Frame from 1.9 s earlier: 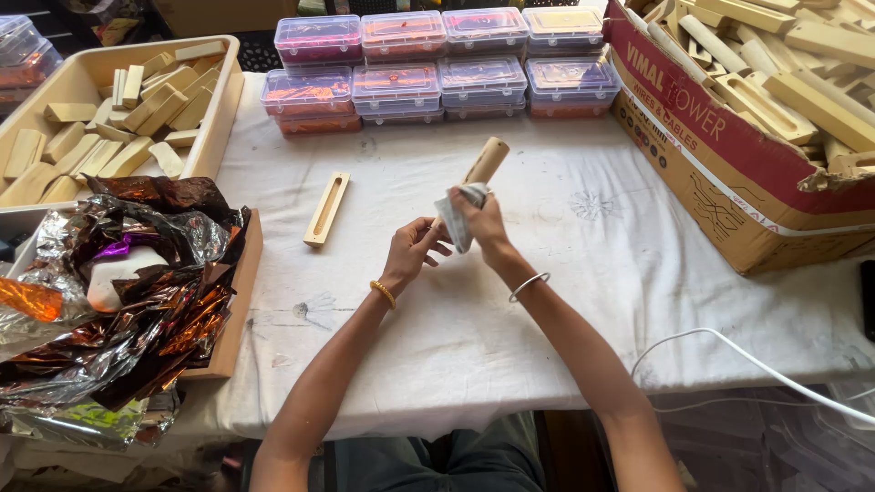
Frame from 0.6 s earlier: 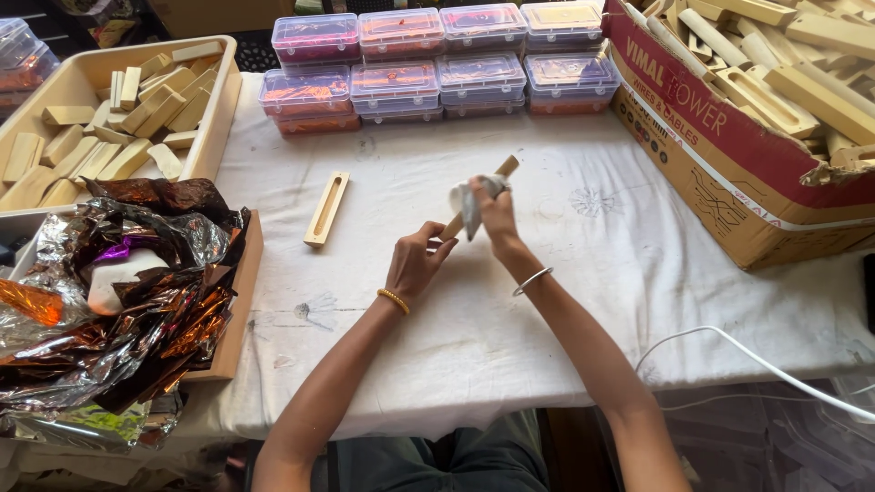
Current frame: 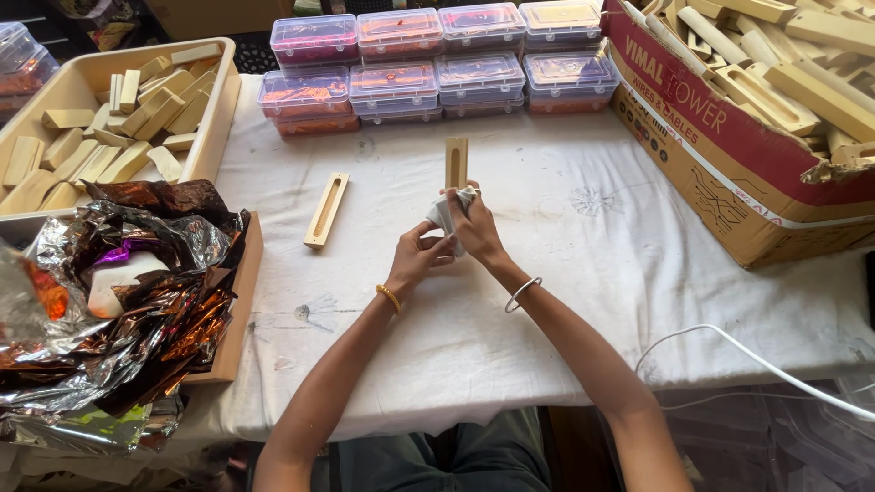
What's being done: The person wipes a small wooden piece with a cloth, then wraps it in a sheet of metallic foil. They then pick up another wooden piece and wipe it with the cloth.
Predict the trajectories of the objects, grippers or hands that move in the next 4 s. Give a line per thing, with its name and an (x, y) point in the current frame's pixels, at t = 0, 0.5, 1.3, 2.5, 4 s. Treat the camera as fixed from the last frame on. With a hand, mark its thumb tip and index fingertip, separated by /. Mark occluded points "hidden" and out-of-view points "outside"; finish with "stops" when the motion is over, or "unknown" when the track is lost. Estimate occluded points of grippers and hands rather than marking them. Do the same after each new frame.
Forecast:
small grey-white cloth: (448, 215) (445, 210) (454, 204) (481, 193) (490, 170)
left hand: (451, 238)/(449, 226) (445, 229)/(437, 213) (446, 229)/(444, 208) (456, 238)/(451, 219) (466, 249)/(458, 217)
right hand: (452, 190)/(450, 189) (449, 199)/(447, 192) (465, 193)/(466, 183) (475, 188)/(494, 176) (480, 175)/(489, 156)

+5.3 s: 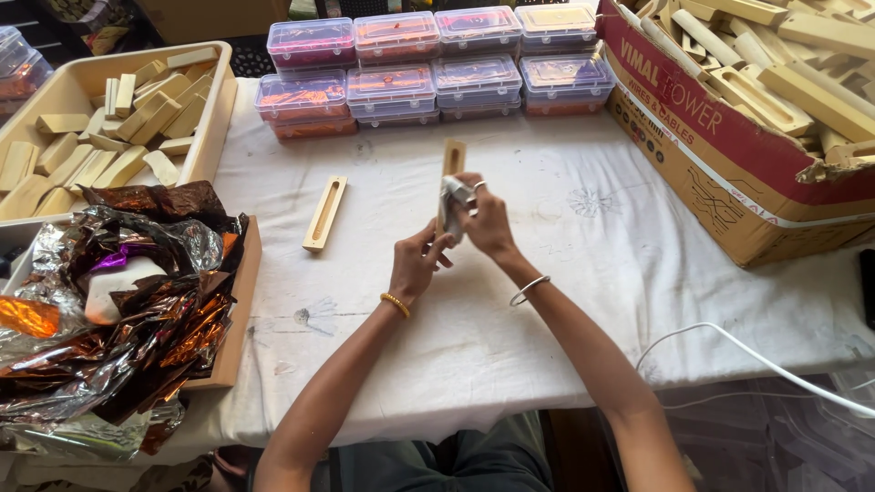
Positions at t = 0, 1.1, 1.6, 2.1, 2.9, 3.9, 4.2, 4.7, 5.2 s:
wooden piece with rounded, marked back: (451, 189) (452, 199) (472, 204) (441, 184) (425, 225) (440, 224) (433, 228) (440, 222) (441, 222)
small grey-white cloth: (454, 205) (456, 210) (489, 185) (456, 212) (453, 215) (418, 230) (455, 210) (427, 226) (430, 220)
left hand: (451, 237)/(445, 214) (442, 227)/(437, 208) (461, 239)/(456, 212) (418, 210)/(413, 196) (416, 234)/(399, 214) (408, 237)/(411, 223) (431, 248)/(416, 222) stops
right hand: (451, 202)/(452, 181) (458, 198)/(463, 183) (486, 180)/(494, 172) (448, 218)/(457, 194) (452, 228)/(447, 218) (424, 250)/(417, 235) (448, 230)/(444, 224) (432, 241)/(426, 226) (437, 225)/(435, 215)

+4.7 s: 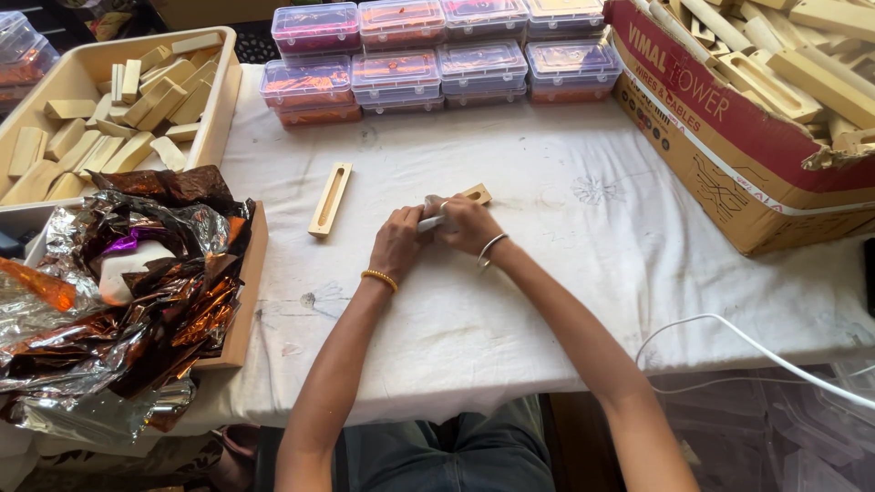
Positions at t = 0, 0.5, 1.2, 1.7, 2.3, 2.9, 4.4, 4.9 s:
small grey-white cloth: (432, 215) (436, 208) (430, 210) (433, 212) (435, 209) (444, 210) (464, 206) (485, 179)
left hand: (429, 234)/(422, 211) (435, 233)/(426, 212) (431, 235)/(422, 213) (429, 236)/(424, 208) (433, 238)/(426, 212) (434, 241)/(426, 210) (437, 235)/(428, 202) (434, 219)/(431, 191)
right hand: (437, 230)/(431, 214) (442, 213)/(441, 203) (436, 228)/(430, 210) (436, 224)/(431, 209) (440, 218)/(440, 207) (447, 220)/(440, 208) (466, 208)/(460, 192) (467, 175)/(470, 160)

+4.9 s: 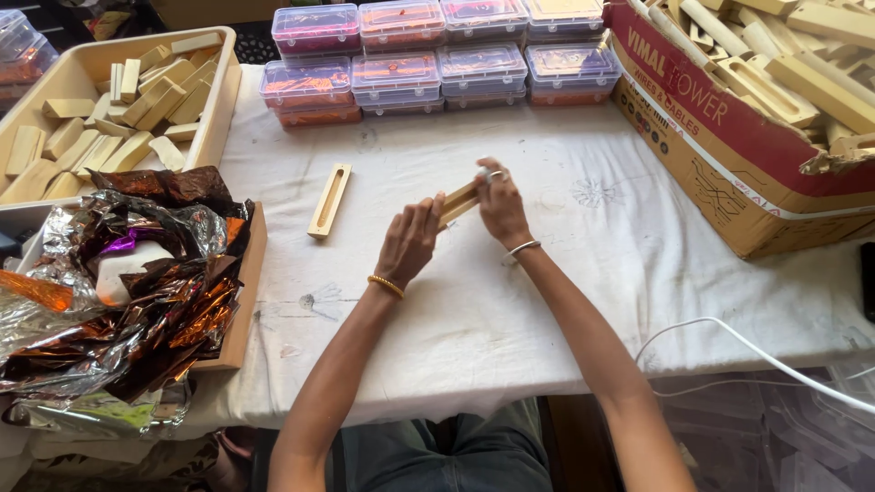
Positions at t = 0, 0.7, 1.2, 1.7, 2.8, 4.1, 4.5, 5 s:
wooden piece with rounded, marked back: (454, 204) (458, 196) (464, 200) (459, 196) (469, 205) (431, 215) (433, 213) (451, 195)
flat grooved wooden piece: (328, 201) (328, 201) (328, 201) (328, 201) (332, 202) (431, 226) (433, 223) (445, 207)
small grey-white cloth: (489, 180) (483, 163) (483, 185) (485, 180) (572, 164) stops
left hand: (439, 220)/(436, 192) (447, 218)/(438, 187) (440, 218)/(445, 188) (442, 219)/(439, 186) (369, 208)/(338, 171) (411, 232)/(406, 206) (411, 229)/(403, 204) (437, 214)/(440, 199)
right hand: (472, 177)/(475, 162) (493, 160)/(480, 165) (500, 158)/(479, 163) (493, 161)/(477, 165) (488, 202)/(492, 191) (449, 231)/(445, 203) (453, 229)/(449, 201) (442, 209)/(445, 187)

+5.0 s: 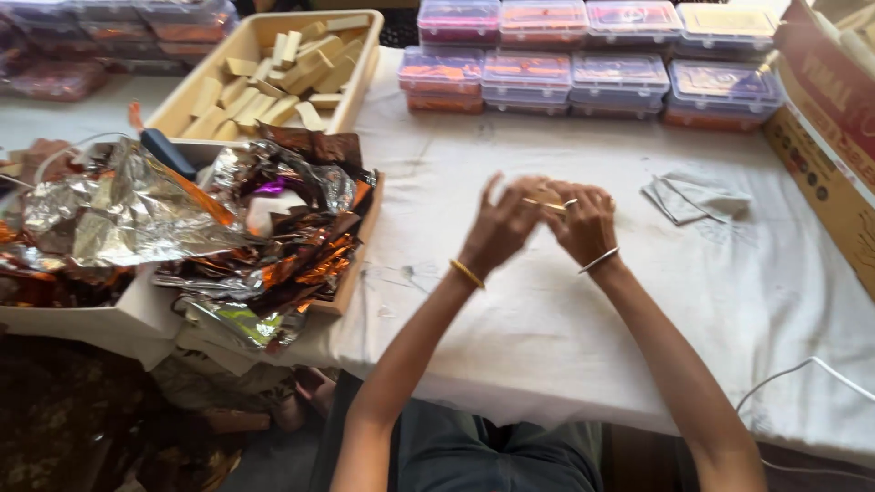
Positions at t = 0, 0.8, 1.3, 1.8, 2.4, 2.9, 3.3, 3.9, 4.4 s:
wooden piece with rounded, marked back: (550, 200) (564, 187) (564, 187) (564, 187) (564, 187) (564, 187) (564, 187) (547, 194) (595, 184)
copper and silver foil sheet: (312, 146) (298, 133) (305, 137) (346, 111) (542, 106) (609, 96) (487, 121) (450, 184) (484, 203)
left hand: (540, 214)/(547, 199) (344, 209)/(328, 197) (340, 208)/(322, 205) (343, 208)/(321, 206) (363, 208)/(332, 193) (620, 193)/(578, 103) (469, 130)/(471, 127) (439, 174)/(425, 166) (470, 189)/(448, 172)
right hand: (541, 211)/(551, 190) (335, 135)/(348, 127) (342, 126)/(353, 122) (399, 98)/(403, 98) (638, 107)/(640, 112) (636, 108)/(633, 108) (589, 154)/(600, 150) (568, 217)/(571, 192) (615, 204)/(612, 179)

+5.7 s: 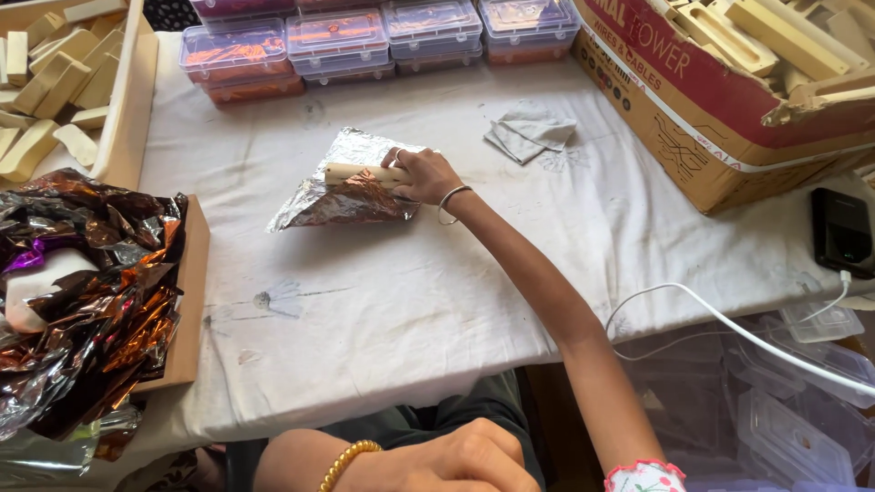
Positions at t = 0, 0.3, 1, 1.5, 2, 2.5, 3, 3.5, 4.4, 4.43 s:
wooden piece with rounded, marked back: (369, 175) (373, 178) (375, 185) (400, 169) (390, 170) stops
copper and silver foil sheet: (350, 187) (350, 187) (350, 187) (366, 196) (395, 223) (402, 228) (390, 223) (399, 220) (414, 224) (415, 224)
left hand: outside outside (444, 248)/(447, 210) (386, 242)/(347, 216) (423, 258)/(424, 255) (450, 275)/(436, 267) (383, 226)/(383, 214) (435, 272)/(445, 240) (382, 183)/(378, 164) (378, 182)/(368, 157)
right hand: (395, 192)/(386, 167) (401, 193)/(389, 167) (409, 181)/(396, 171) (427, 188)/(419, 157) (419, 185)/(406, 158) (406, 170)/(413, 149) (400, 181)/(414, 160) (402, 177)/(415, 135) (405, 179)/(409, 151) (405, 179)/(409, 151)

